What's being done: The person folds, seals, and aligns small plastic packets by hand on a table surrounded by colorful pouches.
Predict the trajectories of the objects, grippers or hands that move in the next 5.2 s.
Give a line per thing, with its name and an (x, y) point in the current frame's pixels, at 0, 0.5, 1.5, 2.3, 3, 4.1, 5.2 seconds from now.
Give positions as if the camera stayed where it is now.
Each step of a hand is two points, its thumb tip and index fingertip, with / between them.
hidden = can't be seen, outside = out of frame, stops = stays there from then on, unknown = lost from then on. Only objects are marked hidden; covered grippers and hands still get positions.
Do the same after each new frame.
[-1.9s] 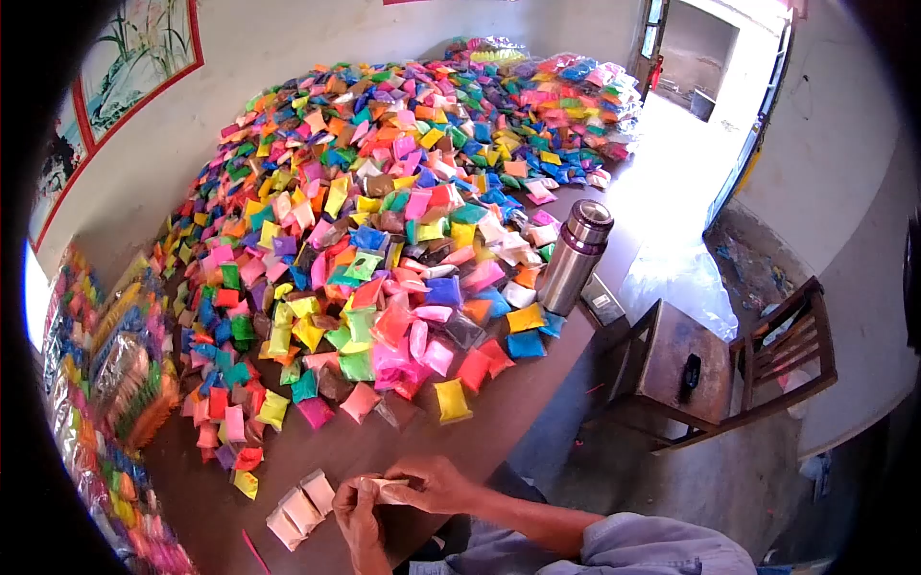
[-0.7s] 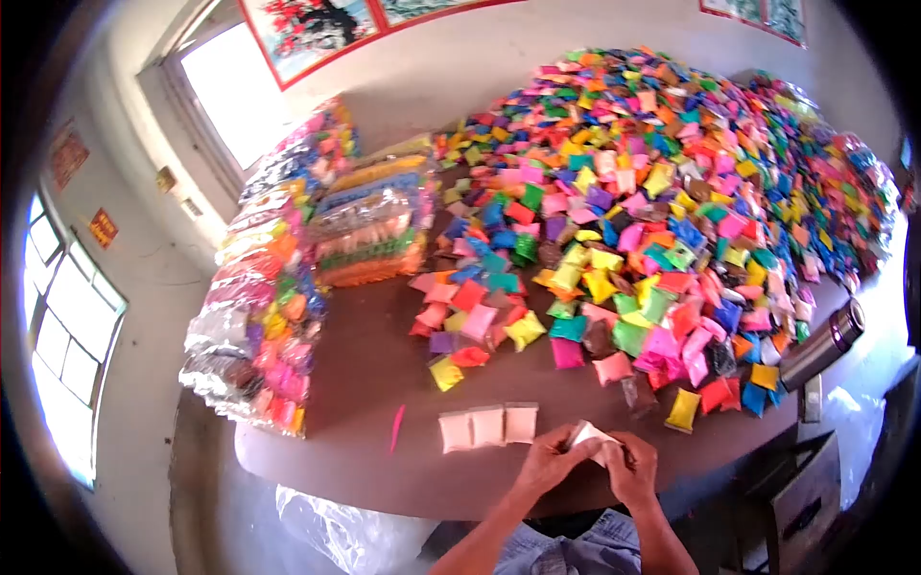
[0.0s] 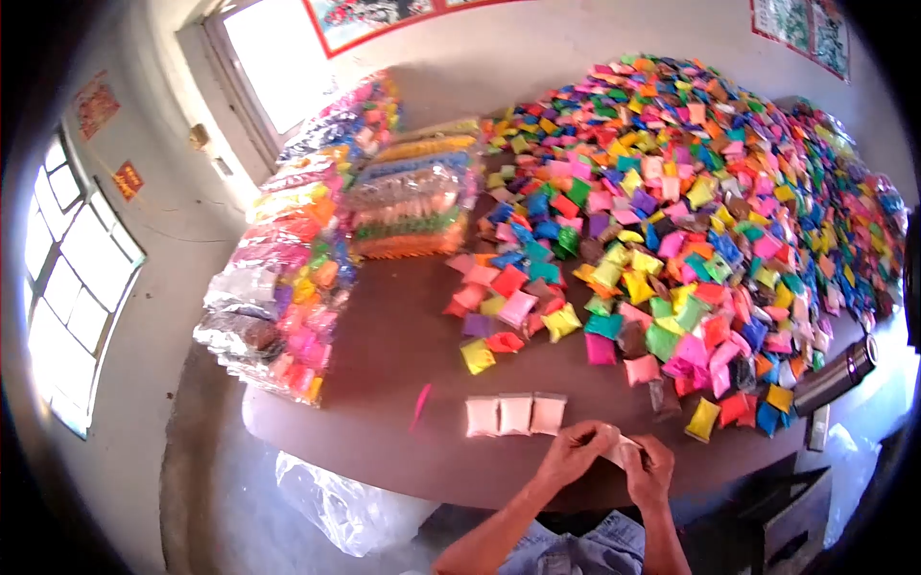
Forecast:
left hand: (607, 435)/(612, 435) (618, 435)/(617, 434) (614, 437)/(617, 435) (607, 430)/(613, 428) (614, 437)/(616, 433) (618, 450)/(620, 437) (623, 455)/(606, 451)

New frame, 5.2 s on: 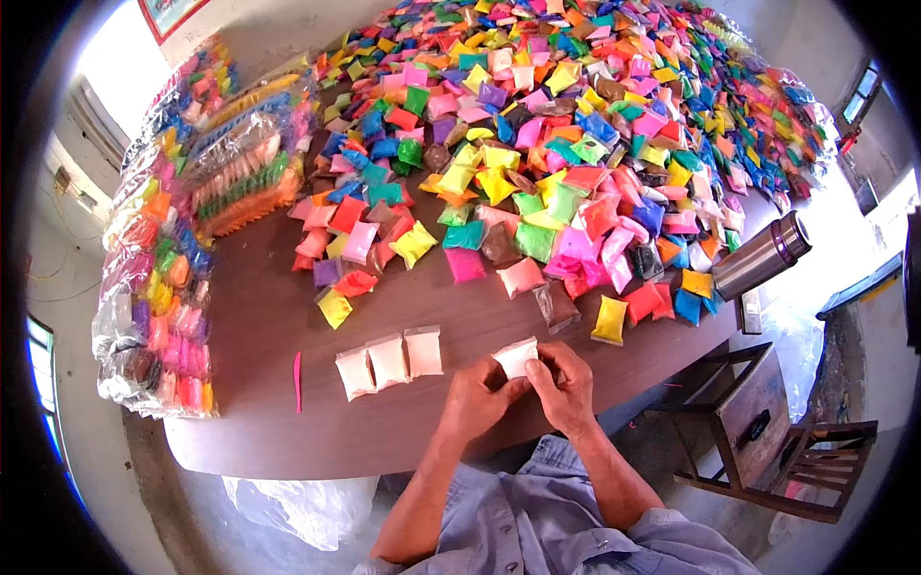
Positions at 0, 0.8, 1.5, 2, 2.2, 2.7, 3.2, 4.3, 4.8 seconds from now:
pale pink packet: (517, 358) (516, 359) (519, 362) (523, 371) (524, 375) (522, 374) (539, 363) (538, 358) (530, 356)
left hand: (524, 381)/(504, 379) (519, 374)/(504, 373) (514, 369)/(513, 371) (509, 363)/(513, 367) (502, 363)/(505, 366) (519, 371)/(515, 369) (539, 370)/(524, 368) (539, 367)/(528, 362) (529, 358)/(516, 358)
right hand: (533, 361)/(531, 353) (530, 363)/(532, 353) (532, 365)/(532, 357) (538, 361)/(537, 356) (537, 364)/(534, 360) (538, 362)/(534, 361) (562, 349)/(551, 358) (564, 346)/(548, 359) (552, 343)/(542, 353)

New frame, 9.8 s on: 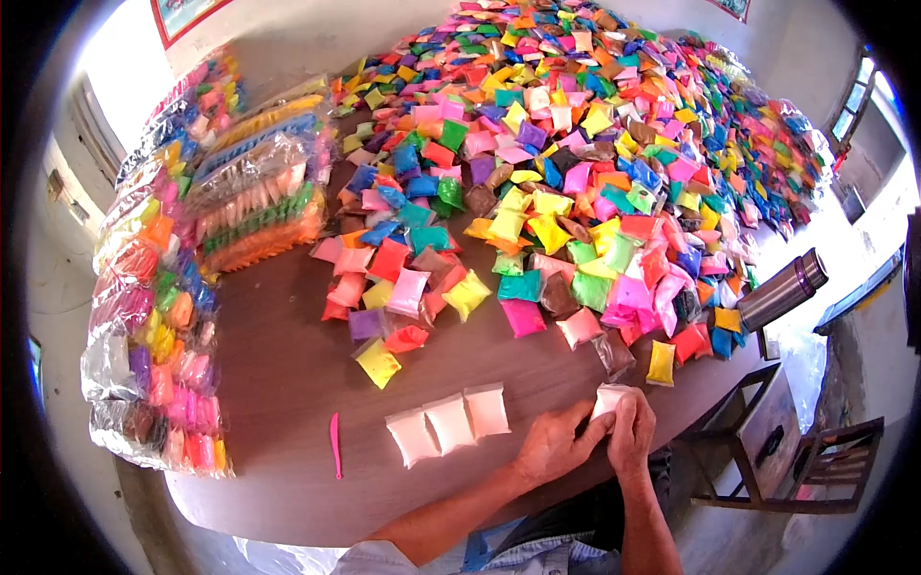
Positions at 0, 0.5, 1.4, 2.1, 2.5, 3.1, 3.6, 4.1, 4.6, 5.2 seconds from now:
pale pink packet: (610, 401) (612, 402) (609, 406) (604, 416) (604, 418) (601, 412) (598, 407) (598, 423) (631, 415) (609, 432)
pale pink packet: hidden hidden hidden hidden hidden hidden hidden hidden (403, 442) (378, 445)
left hand: (609, 420)/(592, 417) (608, 420)/(593, 417) (602, 411)/(589, 412) (598, 408)/(597, 405) (594, 404)/(595, 407) (601, 411)/(586, 416) (595, 417)/(579, 417) (595, 438)/(583, 440) (402, 460)/(393, 454) (367, 460)/(345, 448)
right hand: (629, 394)/(609, 398) (629, 395)/(614, 396) (623, 398)/(613, 408) (620, 403)/(612, 408) (616, 402)/(612, 402) (615, 403)/(609, 403) (618, 401)/(612, 399) (613, 414)/(606, 412) (632, 418)/(648, 416) (599, 448)/(616, 437)

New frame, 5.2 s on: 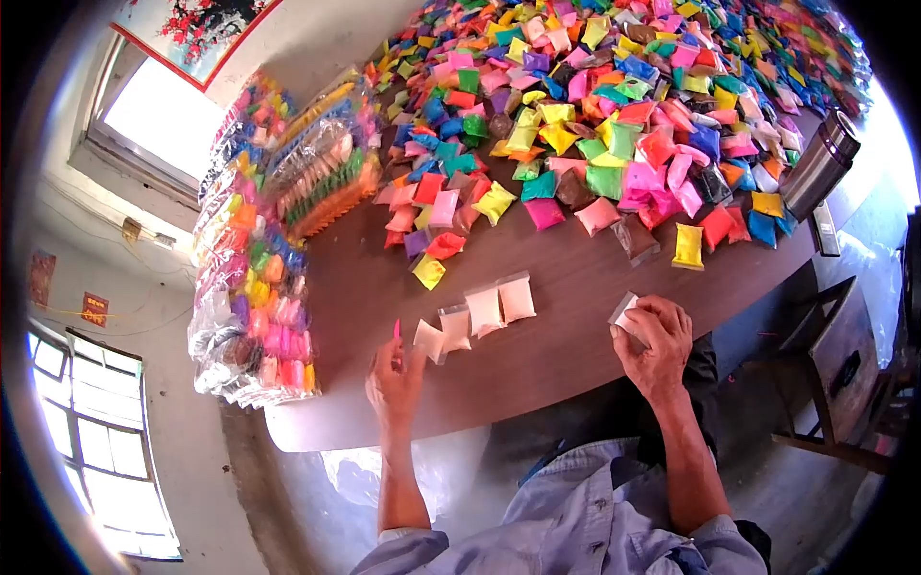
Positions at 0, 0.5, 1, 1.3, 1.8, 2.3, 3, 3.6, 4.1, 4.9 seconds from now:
pale pink packet: (429, 341) (440, 331) (445, 328) (441, 333) (432, 336) (440, 324) (450, 322) stops
pink plastic knife tool: (397, 338) (397, 338) (397, 338) (397, 338) (397, 338) (397, 338) (397, 338) (397, 338) (395, 335) (520, 335)
left hand: (413, 349)/(397, 341) (439, 351)/(422, 321) (439, 346)/(436, 316) (442, 349)/(430, 320) (443, 342)/(428, 336) (438, 318)/(429, 323) (444, 314)/(437, 320) (406, 344)/(397, 343) (392, 352)/(390, 352) (508, 354)/(503, 352)

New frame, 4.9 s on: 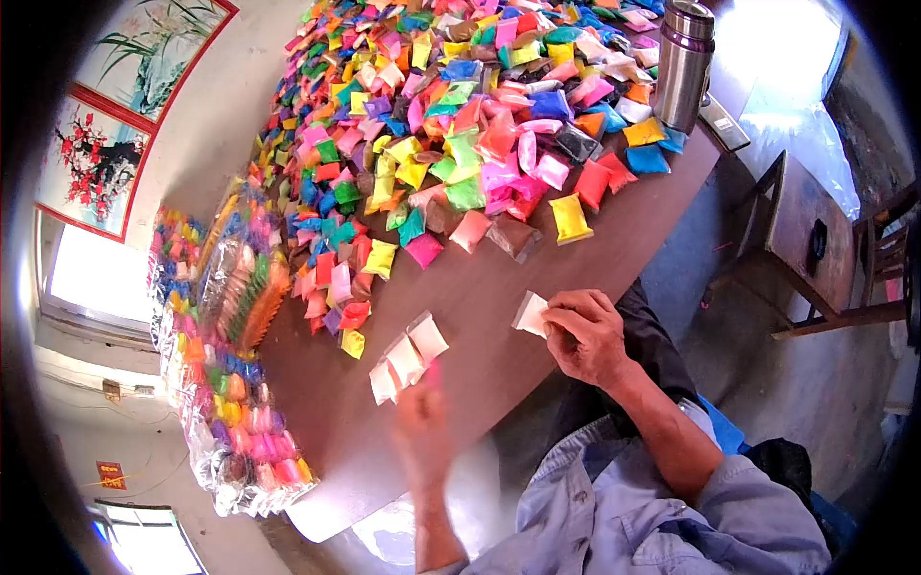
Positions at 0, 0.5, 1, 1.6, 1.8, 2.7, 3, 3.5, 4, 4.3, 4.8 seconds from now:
pale pink packet: (532, 313) (535, 310) (536, 309) (571, 283) (612, 257) (540, 321) (542, 318) (548, 324) (542, 317) stops
pink plastic knife tool: (433, 374) (516, 321) (517, 315) (494, 319) (600, 322) (531, 296) (555, 322) (539, 305) (518, 313) (532, 327) (519, 309)
left hand: (429, 395)/(426, 394) (505, 344)/(502, 342) (504, 343)/(500, 341) (495, 341)/(492, 342) (584, 341)/(581, 338) (516, 309)/(509, 311) (544, 339)/(538, 340) (529, 317)/(522, 321) (515, 326)/(508, 328) (528, 344)/(522, 347) (516, 327)/(511, 331)
right hand: (554, 323)/(550, 317) (549, 329)/(544, 316) (554, 328)/(547, 317) (590, 290)/(586, 278) (627, 262)/(625, 252) (556, 336)/(552, 329) (565, 336)/(563, 332) (568, 335)/(562, 331) (561, 332)/(555, 323) stops

